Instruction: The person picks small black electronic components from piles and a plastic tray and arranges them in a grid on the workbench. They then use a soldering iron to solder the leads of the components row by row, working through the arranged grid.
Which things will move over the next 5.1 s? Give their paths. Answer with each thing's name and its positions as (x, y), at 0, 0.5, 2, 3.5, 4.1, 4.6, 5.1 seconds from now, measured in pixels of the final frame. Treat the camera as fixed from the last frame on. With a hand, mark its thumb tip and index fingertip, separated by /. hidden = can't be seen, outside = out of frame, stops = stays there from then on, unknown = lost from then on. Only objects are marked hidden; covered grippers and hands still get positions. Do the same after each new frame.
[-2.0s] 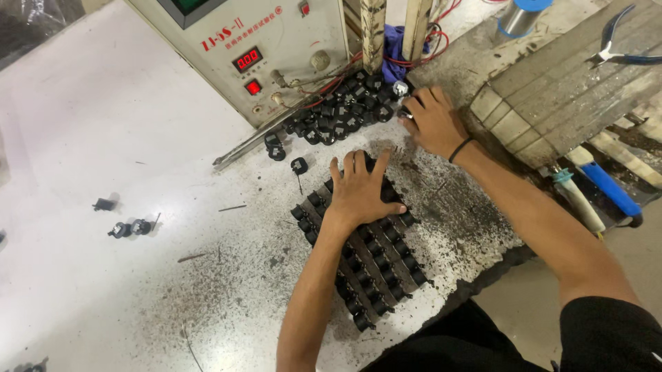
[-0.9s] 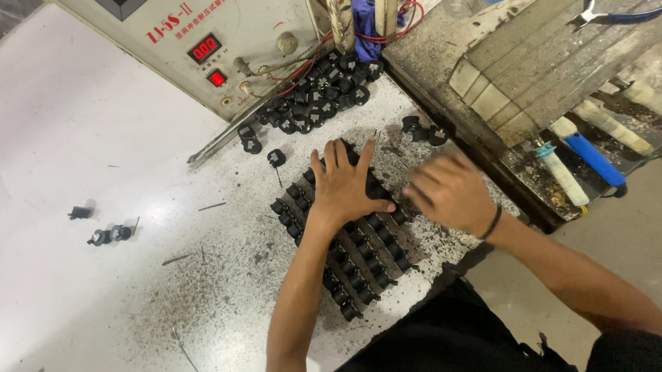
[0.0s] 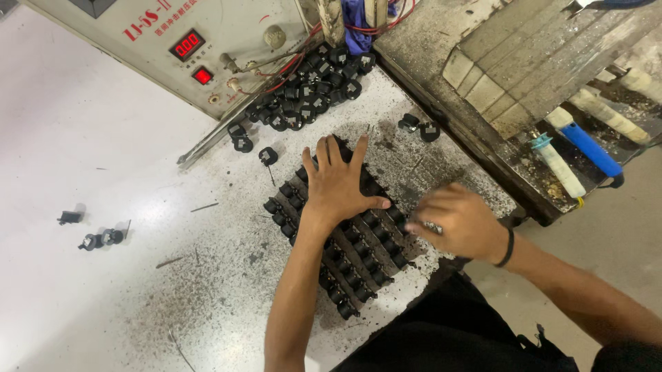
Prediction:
small black round component: (429, 131) (444, 211) (410, 235) (414, 243) stops
left hand: (389, 208)/(362, 136) (391, 208)/(363, 137) (159, 225)/(132, 216) (326, 156)/(314, 135) outside outside outside
right hand: (410, 222)/(421, 215) (448, 220)/(444, 211) (416, 237)/(418, 221) (423, 251)/(429, 238) (434, 247)/(440, 227) (428, 237)/(435, 217) (425, 232)/(431, 214)

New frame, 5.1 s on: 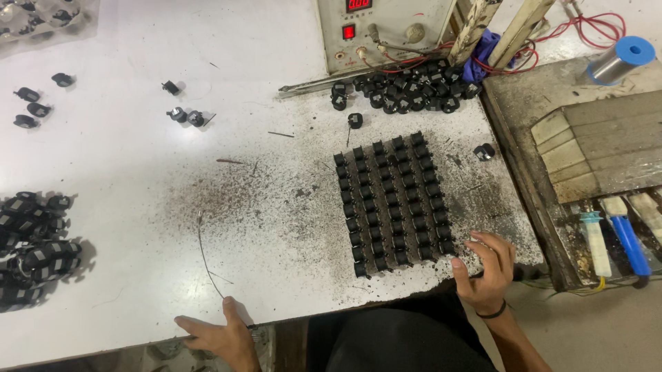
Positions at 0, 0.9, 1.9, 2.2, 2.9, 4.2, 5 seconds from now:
soldering iron with white handle and teal collar: (595, 239) (595, 239) (595, 239) (595, 239) (621, 313) (567, 356) (541, 345)
thin solder wire: (206, 265) (206, 265) (360, 329) (404, 328) (546, 327) (393, 238) (394, 240)
left hand: (228, 298)/(176, 322) (229, 291)/(177, 317) (318, 346)/(321, 334) (421, 313)/(430, 295) (485, 345)/(493, 347) (432, 283)/(442, 264) (448, 296)/(456, 277)
right hand: (456, 255)/(467, 243) (448, 258)/(461, 239) (412, 299)/(398, 287) (450, 307)/(445, 301) (608, 321)/(630, 315) (547, 353)/(548, 333) (522, 342)/(529, 323)

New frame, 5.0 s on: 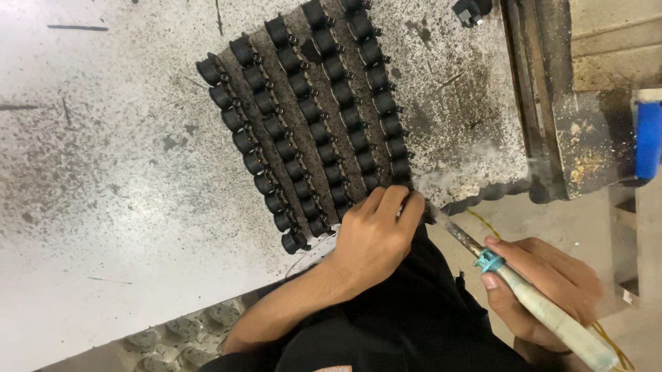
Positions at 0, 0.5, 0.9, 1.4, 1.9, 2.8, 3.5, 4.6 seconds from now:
soldering iron with white handle and teal collar: (514, 282) (531, 253) (528, 246) (564, 234) (530, 237) (538, 241) (528, 239) (530, 235)
thin solder wire: (305, 254) (300, 259) (312, 251) (273, 272) (235, 291) (315, 249) hidden hidden
left hand: (405, 220)/(415, 199) (381, 206)/(398, 174) (393, 209)/(402, 181) (353, 228)/(353, 215) (306, 244)/(294, 228) (392, 203)/(403, 175) (392, 191)/(397, 167) (395, 189)/(403, 170)
right hand: (490, 270)/(500, 245) (515, 251)/(513, 219) (502, 240)/(509, 211) (535, 227)/(532, 195) (516, 230)/(515, 202) (521, 241)/(518, 206) (507, 238)/(507, 208) (501, 231)/(501, 201)

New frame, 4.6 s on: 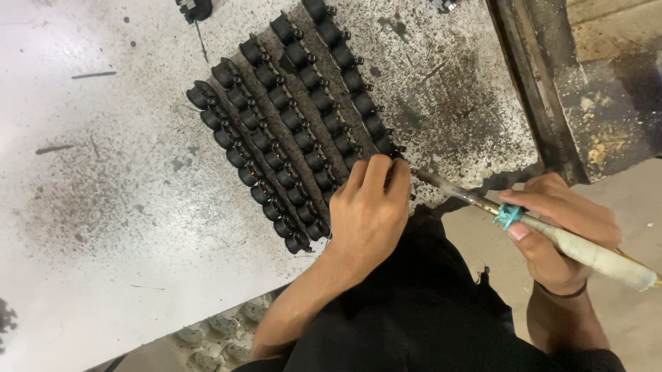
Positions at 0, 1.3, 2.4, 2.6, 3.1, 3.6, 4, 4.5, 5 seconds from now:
soldering iron with white handle and teal collar: (535, 226) (550, 219) (549, 181) (548, 183) (522, 189) (552, 162) (547, 155) (509, 164) (549, 128)
thin solder wire: hidden hidden (288, 278) (301, 278) (306, 277) (300, 271) (294, 265) (305, 264) hidden
left hand: (396, 186)/(401, 166) (383, 178)/(389, 150) (361, 141)/(367, 110) (377, 159)/(383, 134) (382, 158)/(387, 138) (365, 176)/(375, 150) (362, 130)/(372, 105) (385, 136)/(387, 119) (338, 105)/(352, 70)
right hand: (511, 221)/(511, 189) (519, 213)/(523, 193) (525, 184)/(527, 151) (522, 183)/(525, 153) (479, 188)/(499, 160) (514, 159)/(521, 127) (524, 161)/(531, 124) (470, 164)/(486, 127) (531, 127)/(531, 100)

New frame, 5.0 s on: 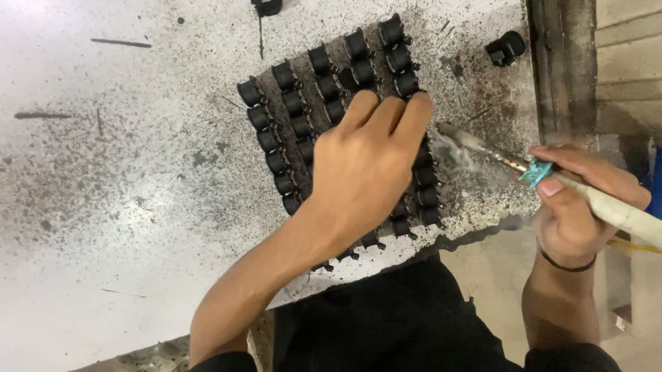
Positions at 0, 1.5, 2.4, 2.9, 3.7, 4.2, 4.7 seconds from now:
soldering iron with white handle and teal collar: (563, 184) (555, 138) (563, 118) (556, 112) (540, 99) (555, 79) (549, 63)
thin solder wire: hidden (304, 268) (306, 254) (297, 255) (304, 246) (289, 253) (299, 227)
left hand: (395, 132)/(423, 103) (395, 107)/(406, 93) (399, 113)/(416, 79) (382, 73)/(398, 55) (397, 87)/(408, 66) outside (380, 46)/(388, 37)
right hand: (549, 181)/(548, 157) (532, 133)/(531, 108) (525, 115)/(530, 87) (537, 107)/(533, 75) (506, 97)/(511, 63) (532, 72)/(525, 52) (524, 64)/(519, 37)

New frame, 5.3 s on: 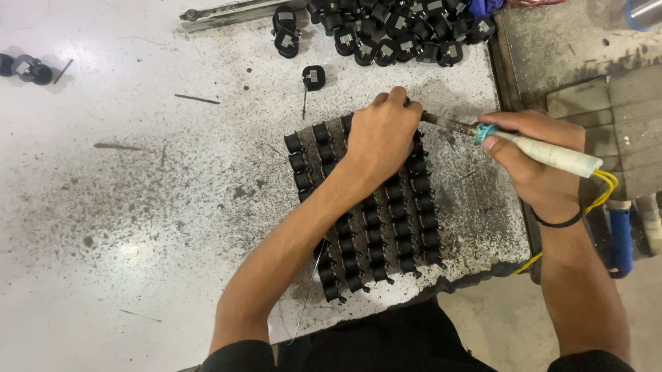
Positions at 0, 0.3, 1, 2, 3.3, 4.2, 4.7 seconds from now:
soldering iron with white handle and teal collar: (511, 142) (525, 137) (492, 146) (524, 141) (536, 141) (490, 166) (512, 172)
thin solder wire: (316, 267) (320, 262) (296, 287) (311, 277) (303, 283) (294, 301) (293, 301)
left hand: (398, 130)/(406, 118) (390, 116)/(388, 107) (367, 133)/(374, 127) (402, 94)/(430, 73) (377, 115)/(384, 105) (380, 157)/(386, 143) (365, 150)/(368, 136)
right hand: (489, 138)/(488, 121) (502, 136)/(499, 119) (473, 143)/(467, 124) (506, 137)/(498, 119) (506, 140)/(501, 122) (470, 164)/(468, 143) (488, 169)/(483, 147)

